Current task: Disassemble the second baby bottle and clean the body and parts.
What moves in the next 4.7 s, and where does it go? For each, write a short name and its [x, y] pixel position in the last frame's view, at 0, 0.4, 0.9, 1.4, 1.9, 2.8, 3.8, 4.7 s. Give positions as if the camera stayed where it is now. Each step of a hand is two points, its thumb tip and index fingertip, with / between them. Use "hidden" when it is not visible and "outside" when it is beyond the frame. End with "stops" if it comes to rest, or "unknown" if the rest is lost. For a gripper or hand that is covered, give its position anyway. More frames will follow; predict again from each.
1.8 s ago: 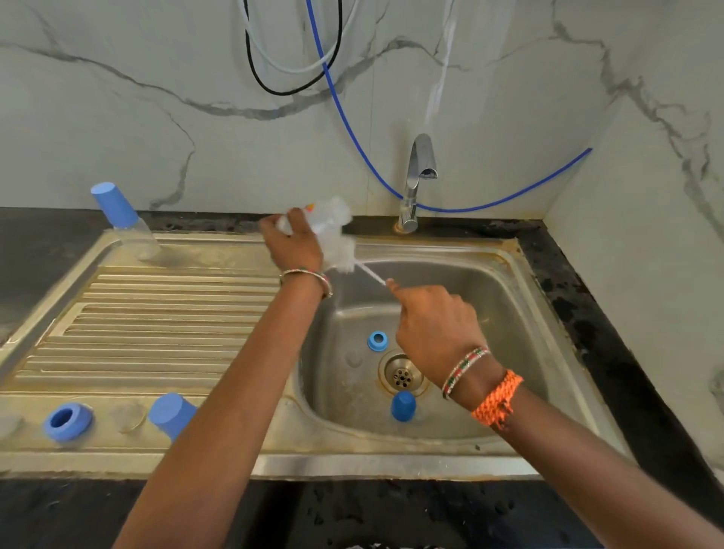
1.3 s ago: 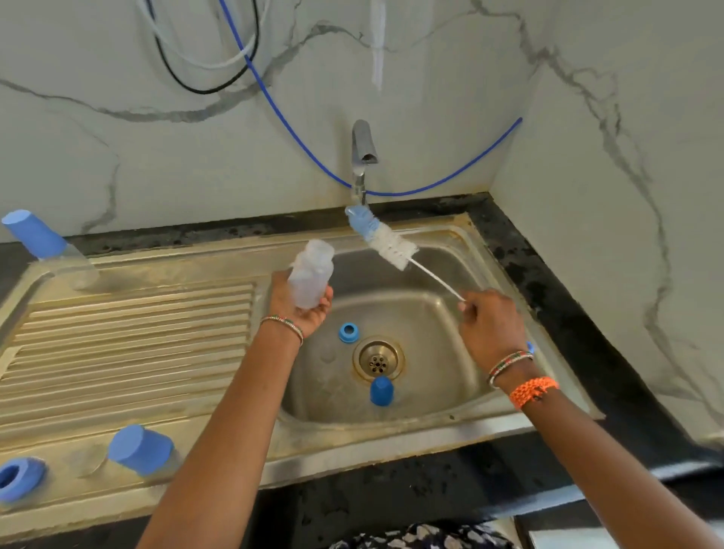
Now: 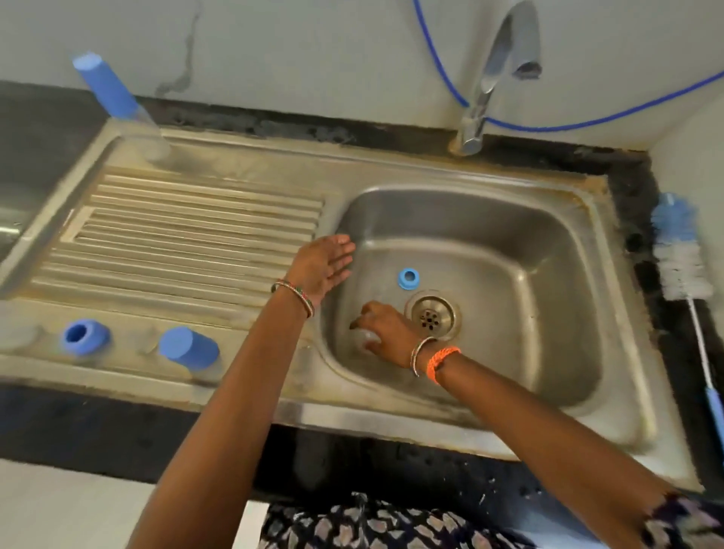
blue and white bottle brush: [689, 293] [689, 293] [689, 293] [689, 293] [590, 321] [433, 240] [405, 199] [411, 226]
small blue bottle screw ring: [408, 278] [408, 278] [437, 230] [562, 278] [470, 245] [348, 148] [301, 120] [305, 145]
left hand: [337, 244]/[350, 238] [358, 245]/[368, 240] [409, 252]/[416, 256] [549, 263]/[571, 279] [449, 229]/[473, 251] [334, 119]/[363, 141] [271, 89]/[322, 109] [282, 120]/[329, 139]
right hand: [366, 344]/[351, 325] [412, 271]/[408, 253] [431, 244]/[447, 232] [631, 301]/[646, 289] [609, 323]/[602, 318] [444, 248]/[434, 251] [521, 280]/[508, 318] [528, 307]/[501, 332]

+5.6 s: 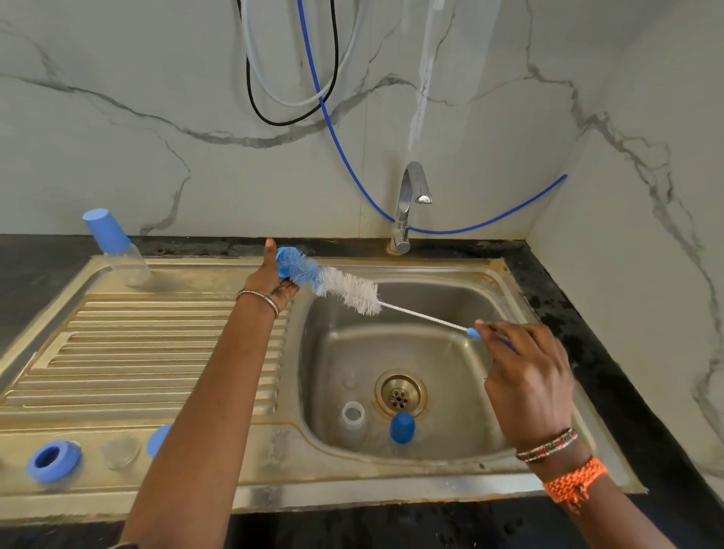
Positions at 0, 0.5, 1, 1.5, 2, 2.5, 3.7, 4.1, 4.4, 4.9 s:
blue and white bottle brush: [374, 301] [369, 301] [365, 300] [367, 300] [361, 308] [360, 320] [348, 317] [354, 307] [354, 315] [356, 324]
left hand: [272, 241]/[293, 258] [277, 243]/[294, 263] [278, 246]/[299, 257] [282, 246]/[299, 256] [267, 234]/[287, 238] [284, 250]/[291, 254] [287, 240]/[292, 246] [278, 243]/[300, 243] [286, 240]/[303, 240] [281, 247]/[295, 250]
right hand: [511, 364]/[490, 327] [506, 350]/[481, 320] [483, 345]/[465, 331] [462, 348]/[455, 352] [445, 356]/[441, 375] [444, 362]/[443, 384] [435, 361]/[429, 379] [435, 355]/[435, 383] [440, 356]/[437, 386] [436, 364]/[430, 390]

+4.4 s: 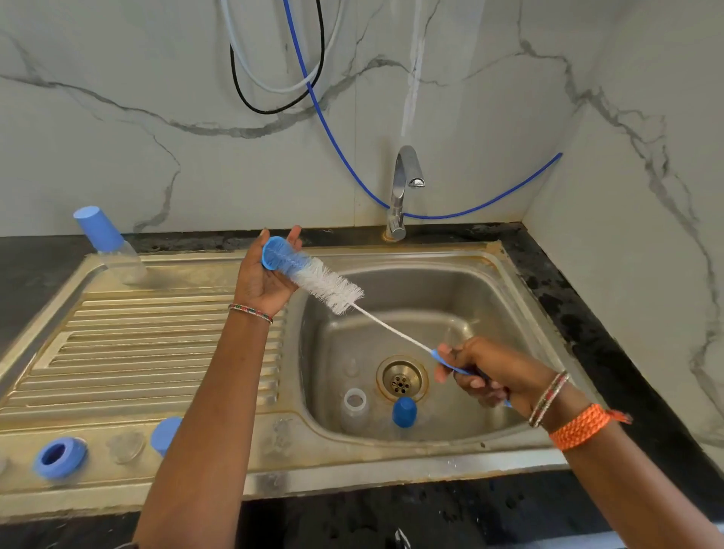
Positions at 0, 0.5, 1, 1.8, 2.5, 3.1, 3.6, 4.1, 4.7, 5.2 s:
blue and white bottle brush: [351, 302] [353, 311] [390, 319] [397, 287] [407, 274] [424, 262] [411, 272] [408, 283] [393, 293] [388, 283]
small blue bottle screw ring: [274, 254] [276, 258] [257, 262] [359, 343] stops
clear silicone bottle nipple: [352, 366] [352, 366] [352, 366] [356, 314] [359, 270] [305, 221] [292, 229] [292, 244] [293, 240] [285, 242]
left hand: [280, 229]/[298, 229] [275, 237]/[290, 240] [256, 239]/[267, 247] [354, 348]/[356, 326] [346, 278]/[351, 286] [286, 200]/[301, 218] [278, 211]/[289, 235] [301, 223]/[306, 225] [291, 216]/[305, 223] [291, 225]/[297, 228]
right hand: [438, 340]/[436, 368] [435, 348]/[430, 373] [480, 361]/[483, 391] [460, 313]/[458, 329] [473, 319]/[471, 313] [508, 324]/[507, 314] [511, 321]/[505, 313] [542, 319]/[516, 301] [474, 348]/[479, 348] [490, 327]/[485, 333]

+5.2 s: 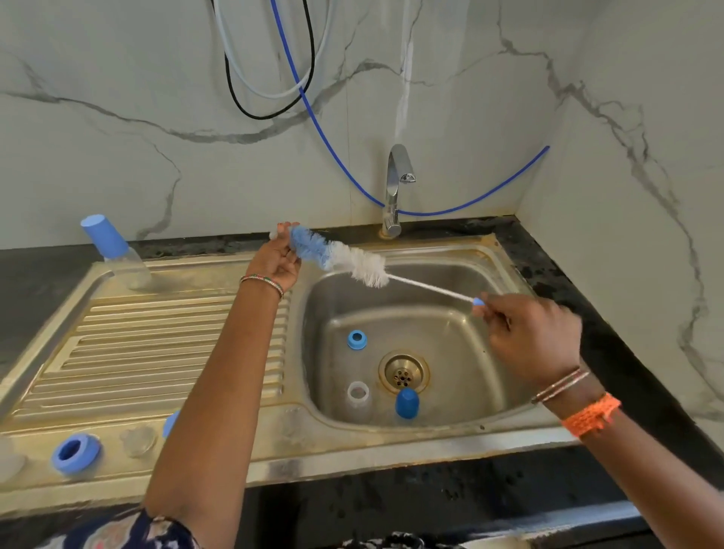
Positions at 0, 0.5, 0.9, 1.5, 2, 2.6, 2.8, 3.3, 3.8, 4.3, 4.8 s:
blue and white bottle brush: [384, 274] [379, 280] [365, 290] [361, 282] [366, 280] [379, 280] [377, 282] [375, 288] [378, 291] [382, 303] [392, 266]
clear silicone bottle nipple: [283, 234] [279, 243] [278, 233] [270, 228] [267, 237] [277, 252] [273, 241] [274, 237] [276, 242] [268, 241] [350, 325]
left hand: [289, 223]/[294, 226] [279, 227]/[290, 233] [273, 225]/[287, 222] [269, 216]/[284, 213] [258, 226]/[278, 228] [279, 240]/[290, 247] [278, 238]/[292, 232] [268, 224]/[284, 223] [275, 230]/[289, 232] [271, 231]/[275, 230] [358, 332]/[356, 326]
right hand: [482, 310]/[478, 317] [459, 315]/[458, 327] [457, 327]/[455, 347] [451, 341]/[442, 347] [452, 314]/[448, 329] [461, 313]/[454, 326] [461, 318]/[461, 333] [455, 321]/[454, 343] [459, 323]/[458, 346] [462, 346]/[476, 361] [449, 310]/[446, 322]

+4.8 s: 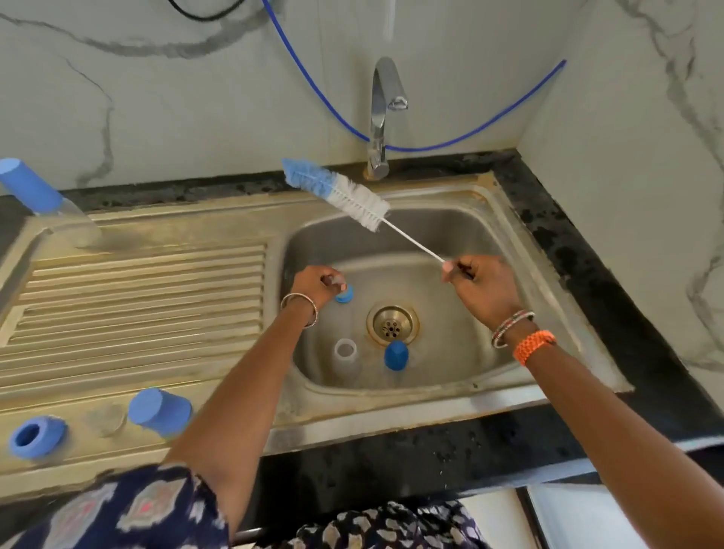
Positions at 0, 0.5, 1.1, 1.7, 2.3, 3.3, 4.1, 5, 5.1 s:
blue and white bottle brush: [380, 216] [389, 226] [400, 237] [402, 220] [399, 179] [391, 223] [375, 231] [374, 228] [366, 235]
dark blue domed bottle cap: [396, 355] [396, 355] [400, 357] [278, 171] [270, 142] [277, 193] [259, 181] [262, 199] [257, 199]
left hand: [344, 288]/[342, 282] [329, 318]/[331, 318] [396, 354]/[405, 344] [274, 162]/[285, 166] [269, 105]/[281, 132] [277, 170]/[277, 178] [247, 150]/[272, 167] [242, 179]/[262, 187] [238, 176]/[263, 182]
right hand: [445, 265]/[441, 279] [445, 271]/[443, 282] [458, 278]/[456, 287] [494, 275]/[489, 262] [511, 230]/[497, 238] [499, 250]/[510, 259] [473, 266]/[472, 286] [493, 249]/[487, 248] [470, 266]/[474, 291]

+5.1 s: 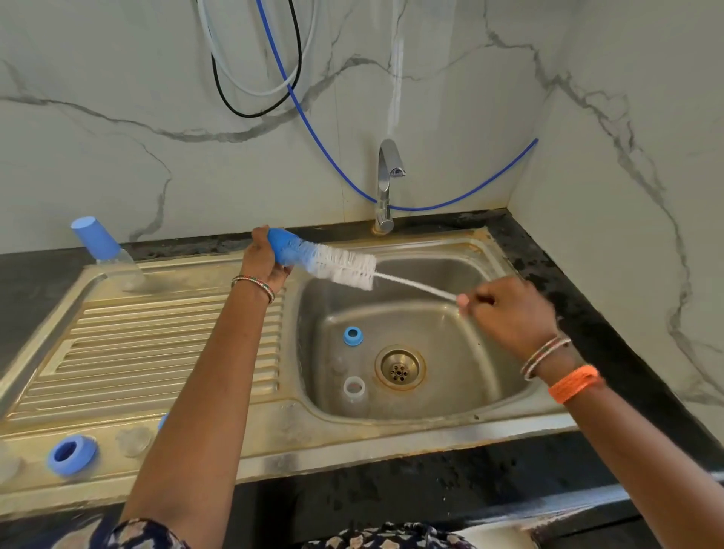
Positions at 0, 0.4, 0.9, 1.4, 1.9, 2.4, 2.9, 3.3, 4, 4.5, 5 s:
blue and white bottle brush: [371, 273] [367, 282] [361, 283] [362, 281] [343, 299] [352, 287] [350, 289] [356, 273] [340, 288] [346, 294] [353, 295]
dark blue domed bottle cap: [282, 246] [274, 248] [265, 242] [268, 270] [256, 257] [260, 250] [256, 249] [264, 264] [252, 247] [262, 266] [268, 272]
left hand: [268, 227]/[287, 233] [270, 219]/[281, 229] [260, 217]/[269, 227] [268, 247]/[272, 255] [255, 239]/[252, 241] [256, 232]/[258, 236] [253, 231]/[258, 235] [263, 248]/[263, 255] [249, 227]/[259, 234] [260, 248]/[261, 253] [274, 253]/[272, 259]
right hand: [460, 298]/[464, 320] [455, 302]/[456, 306] [443, 314]/[442, 327] [450, 310]/[462, 295] [431, 332]/[434, 344] [433, 325]/[437, 352] [428, 330]/[425, 354] [450, 294]/[445, 297] [423, 318]/[425, 338] [430, 316]/[436, 337] [433, 320]/[433, 339]

